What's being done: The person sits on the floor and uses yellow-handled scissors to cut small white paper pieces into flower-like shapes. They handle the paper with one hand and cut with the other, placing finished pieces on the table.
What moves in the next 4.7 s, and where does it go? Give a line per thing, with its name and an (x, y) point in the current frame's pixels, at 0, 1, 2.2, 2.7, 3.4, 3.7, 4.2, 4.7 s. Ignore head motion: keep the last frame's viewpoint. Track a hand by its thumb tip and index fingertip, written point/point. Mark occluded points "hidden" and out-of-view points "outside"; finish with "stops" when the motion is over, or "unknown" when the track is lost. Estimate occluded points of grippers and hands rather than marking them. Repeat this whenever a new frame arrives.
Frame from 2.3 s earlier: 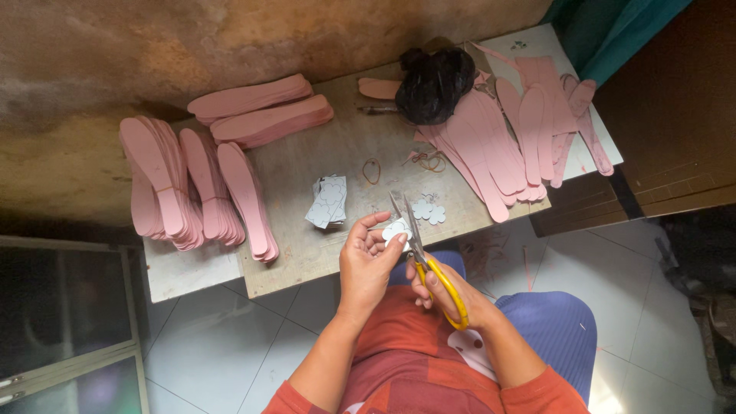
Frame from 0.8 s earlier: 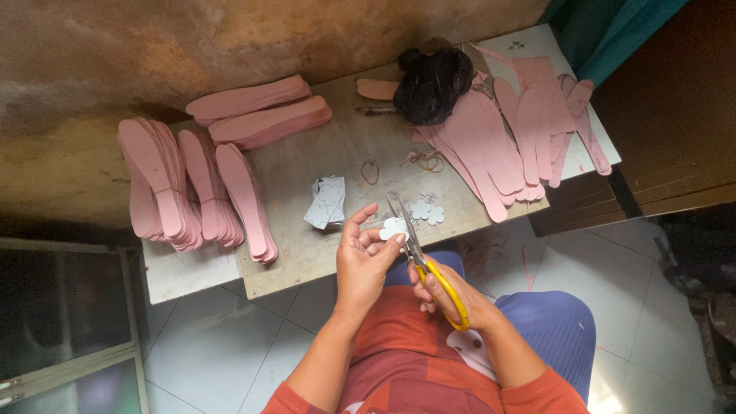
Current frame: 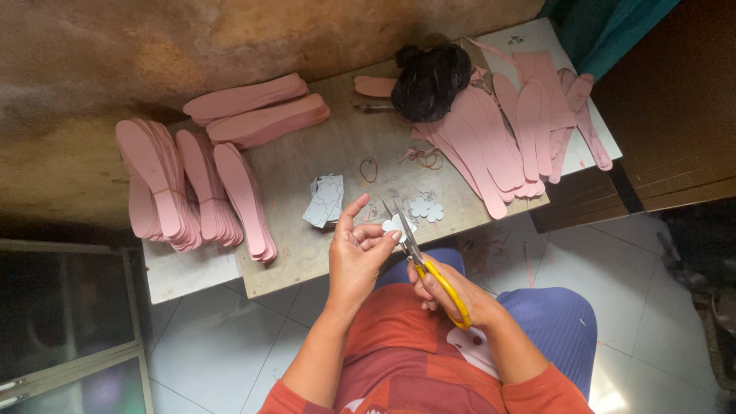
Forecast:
white paper flower: (394, 228) (396, 231) (416, 237) (412, 237) (415, 240) (413, 239) (406, 240) (406, 239)
left hand: (396, 236)/(367, 199) (394, 235)/(383, 212) (415, 247)/(412, 248) (408, 238)/(407, 233) (414, 242)/(412, 234) (410, 242)/(407, 230) (402, 238)/(400, 226) (408, 239)/(404, 227)
right hand: (423, 274)/(414, 282) (433, 270)/(406, 283) (436, 278)/(409, 267) (433, 277)/(418, 278) (441, 277)/(415, 276) (442, 277)/(420, 281) (440, 279)/(427, 286) (434, 274)/(413, 273)

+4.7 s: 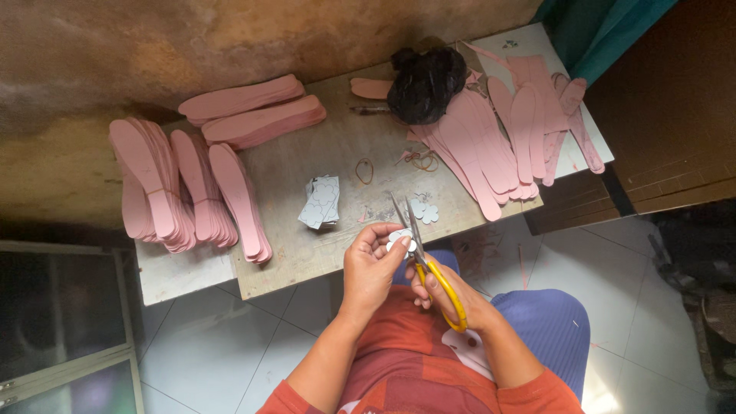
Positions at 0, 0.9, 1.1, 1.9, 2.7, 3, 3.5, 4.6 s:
white paper flower: (401, 240) (391, 236) (389, 235) (392, 234) (387, 229) (390, 230) stops
left hand: (404, 241)/(399, 229) (393, 238)/(383, 220) (389, 234)/(377, 214) (397, 239)/(381, 215) (387, 234)/(370, 212) (392, 236)/(374, 212) (385, 234)/(362, 210) (386, 237)/(363, 205)
right hand: (429, 275)/(408, 274) (429, 279)/(421, 289) (427, 277)/(420, 289) (424, 274)/(415, 283) (419, 277)/(417, 286) (420, 274)/(411, 281) (419, 278)/(420, 291) (422, 282)/(417, 292)

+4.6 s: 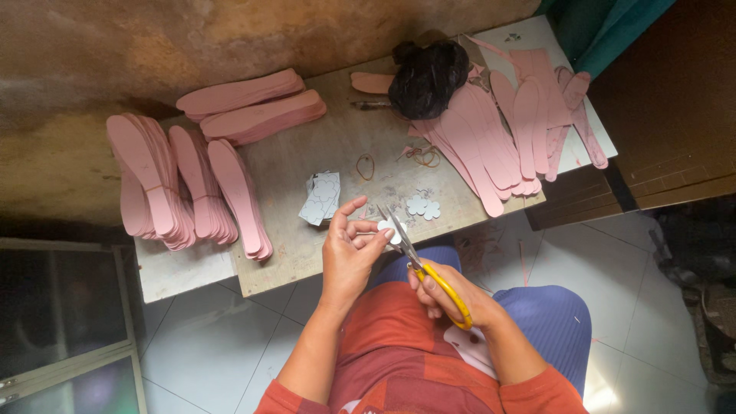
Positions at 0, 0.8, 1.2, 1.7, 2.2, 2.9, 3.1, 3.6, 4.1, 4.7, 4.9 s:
yellow-handled scissors: (417, 265) (427, 259) (427, 260) (426, 261) (425, 261) (418, 251) (414, 250) (406, 242) (405, 238) (471, 239) (461, 252)
white paper flower: (390, 231) (412, 240) (413, 241) (412, 242) (409, 242) (399, 236) (394, 234) (381, 227) (372, 220) (418, 205) (420, 206)
left hand: (387, 233)/(364, 201) (404, 242)/(398, 236) (407, 242)/(400, 239) (406, 243)/(399, 240) (403, 239)/(395, 232) (395, 232)/(385, 225) (389, 230)/(377, 222) (377, 222)/(367, 210) (366, 218)/(355, 201) (414, 196)/(393, 169) (382, 206)/(375, 177)
right hand: (423, 278)/(418, 288) (433, 268)/(410, 280) (429, 274)/(416, 280) (429, 275)/(421, 282) (428, 279)/(421, 283) (418, 265)/(408, 268) (416, 266)/(409, 270) (405, 255)/(411, 266) (403, 247)/(395, 258) (474, 232)/(442, 247) (441, 258)/(446, 265)

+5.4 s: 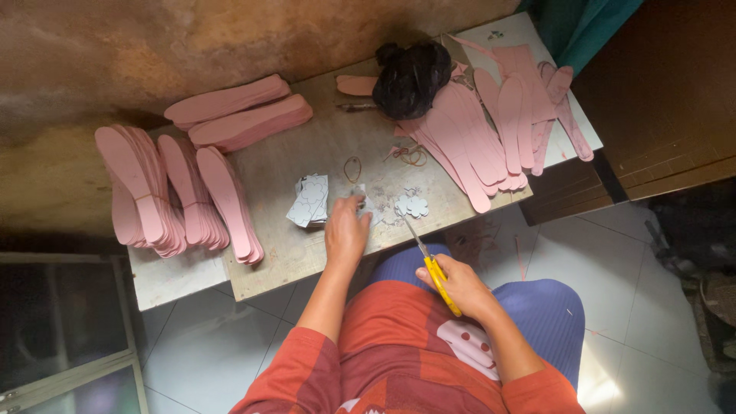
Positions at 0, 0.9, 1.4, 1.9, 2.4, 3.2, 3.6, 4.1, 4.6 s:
white paper piece with traced outline: (367, 208) (397, 239) (397, 246) (397, 246) (395, 236) stops
left hand: (373, 208)/(363, 188) (397, 242)/(394, 225) (402, 245)/(394, 231) (401, 246)/(394, 232) (401, 244)/(372, 214) (410, 246)/(387, 219) (400, 241)/(379, 213) (406, 246)/(385, 215) (396, 242)/(373, 209)
right hand: (410, 268)/(429, 273) (427, 284)/(411, 283) (423, 289)/(419, 295) (427, 290)/(426, 299) (423, 285)/(420, 293) (438, 286)/(423, 292) (435, 288)/(426, 297) (437, 288)/(424, 293) (430, 292)/(428, 301)

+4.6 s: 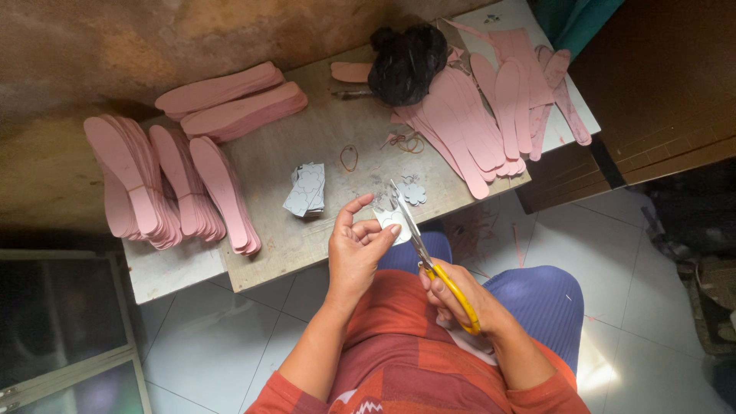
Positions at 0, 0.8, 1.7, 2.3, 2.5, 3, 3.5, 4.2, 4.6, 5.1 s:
white paper piece with traced outline: (393, 224) (397, 225) (418, 237) (416, 236) (412, 234) (413, 239) (412, 239) (397, 234) stops
left hand: (394, 230)/(371, 198) (397, 232)/(377, 197) (422, 243)/(420, 238) (421, 242)/(415, 237) (416, 237)/(412, 230) (417, 243)/(412, 239) (417, 242)/(414, 238) (399, 238)/(392, 226) (401, 236)/(396, 225) (401, 234)/(394, 218)
right hand: (429, 279)/(427, 289) (428, 280)/(428, 291) (442, 279)/(421, 276) (432, 280)/(427, 277) (437, 279)/(426, 277) (443, 278)/(412, 262) (443, 279)/(418, 279) (437, 279)/(425, 288) (432, 274)/(415, 279) (436, 277)/(421, 285)

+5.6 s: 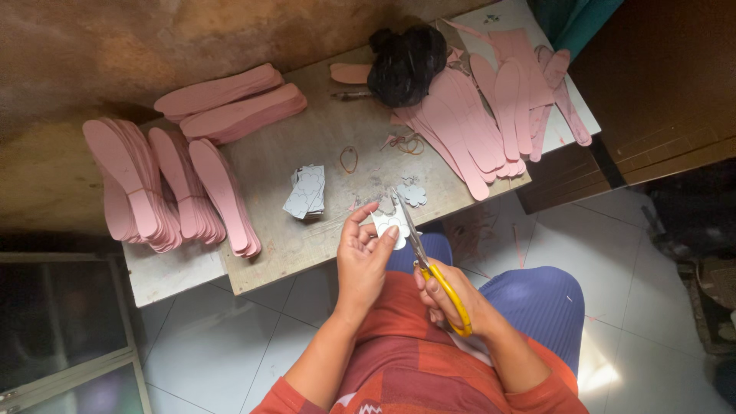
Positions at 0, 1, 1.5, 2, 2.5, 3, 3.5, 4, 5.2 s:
yellow-handled scissors: (423, 262) (421, 235) (439, 219) (443, 212) (437, 216) (425, 243) (414, 260) (421, 263) (429, 266)
white paper piece with traced outline: (391, 227) (394, 203) (404, 187) (401, 178) (402, 192) (384, 208) (373, 223) (384, 224) (390, 231)
left hand: (393, 231)/(377, 204) (402, 214)/(394, 203) (410, 198)/(398, 186) (408, 188)/(394, 181) (409, 201)/(394, 193) (391, 219)/(373, 205) (375, 232)/(358, 217) (387, 233)/(371, 217) (391, 237)/(377, 217)
right hand: (427, 279)/(422, 287) (431, 253)/(402, 244) (454, 234)/(429, 244) (461, 224)/(438, 239) (463, 233)/(423, 237) (442, 260)/(417, 262) (425, 278)/(413, 280) (439, 280)/(417, 281) (447, 289)/(436, 291)

